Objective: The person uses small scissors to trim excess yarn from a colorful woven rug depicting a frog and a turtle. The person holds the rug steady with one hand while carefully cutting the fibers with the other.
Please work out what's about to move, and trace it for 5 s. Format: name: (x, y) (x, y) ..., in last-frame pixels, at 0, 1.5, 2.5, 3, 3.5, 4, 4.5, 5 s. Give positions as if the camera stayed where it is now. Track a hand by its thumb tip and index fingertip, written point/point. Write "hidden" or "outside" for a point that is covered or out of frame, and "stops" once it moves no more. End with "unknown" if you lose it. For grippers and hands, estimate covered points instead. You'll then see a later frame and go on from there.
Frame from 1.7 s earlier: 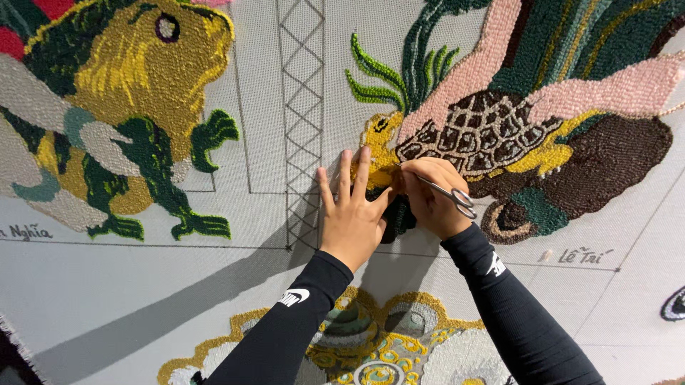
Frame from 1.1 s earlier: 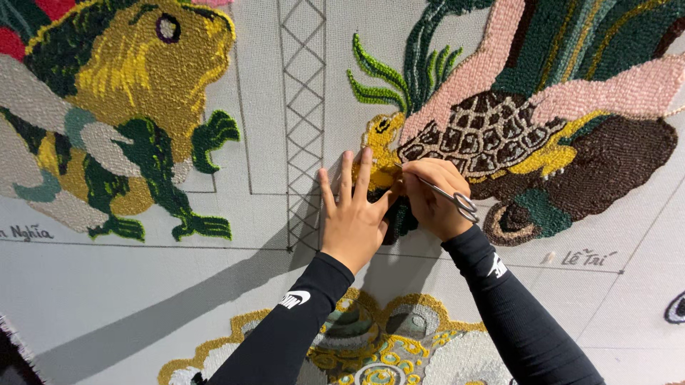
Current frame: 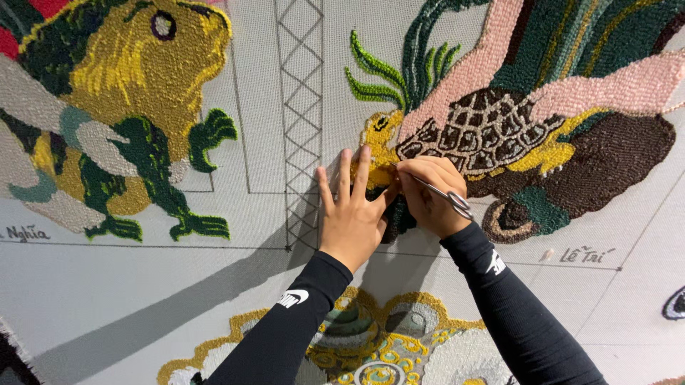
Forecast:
small metal scissors: (438, 191) (443, 186) (444, 190) (448, 193) (446, 190) (451, 189) (441, 190) (449, 193)
left hand: (380, 216)/(388, 193) (380, 215)/(393, 168) (378, 215)/(392, 165) (380, 214)/(391, 163) (383, 205)/(389, 154) (392, 201)/(381, 147) stops

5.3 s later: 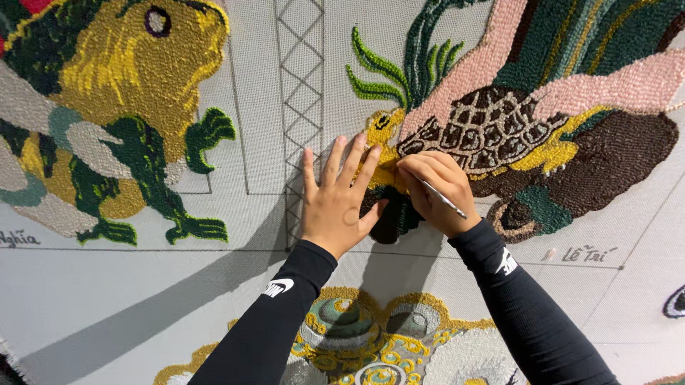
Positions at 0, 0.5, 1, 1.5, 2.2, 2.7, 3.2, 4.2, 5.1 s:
small metal scissors: (438, 194) (452, 193) (444, 190) (443, 191) (445, 187) (447, 189) (484, 168) (470, 160) (433, 172)
left hand: (383, 203)/(378, 147) (386, 206)/(375, 150) (382, 208)/(375, 150) (382, 208)/(373, 150) (383, 207)/(375, 151) (383, 208)/(375, 150) (394, 208)/(385, 160) (402, 207)/(389, 161) (405, 214)/(386, 176)
right hand: (404, 170)/(403, 162) (416, 172)/(415, 166) (407, 172)/(407, 165) (406, 170)/(405, 163) (409, 168)/(407, 162) (408, 168)/(408, 163) (452, 159)/(434, 158) (442, 162)/(437, 153) (408, 164)/(407, 153)

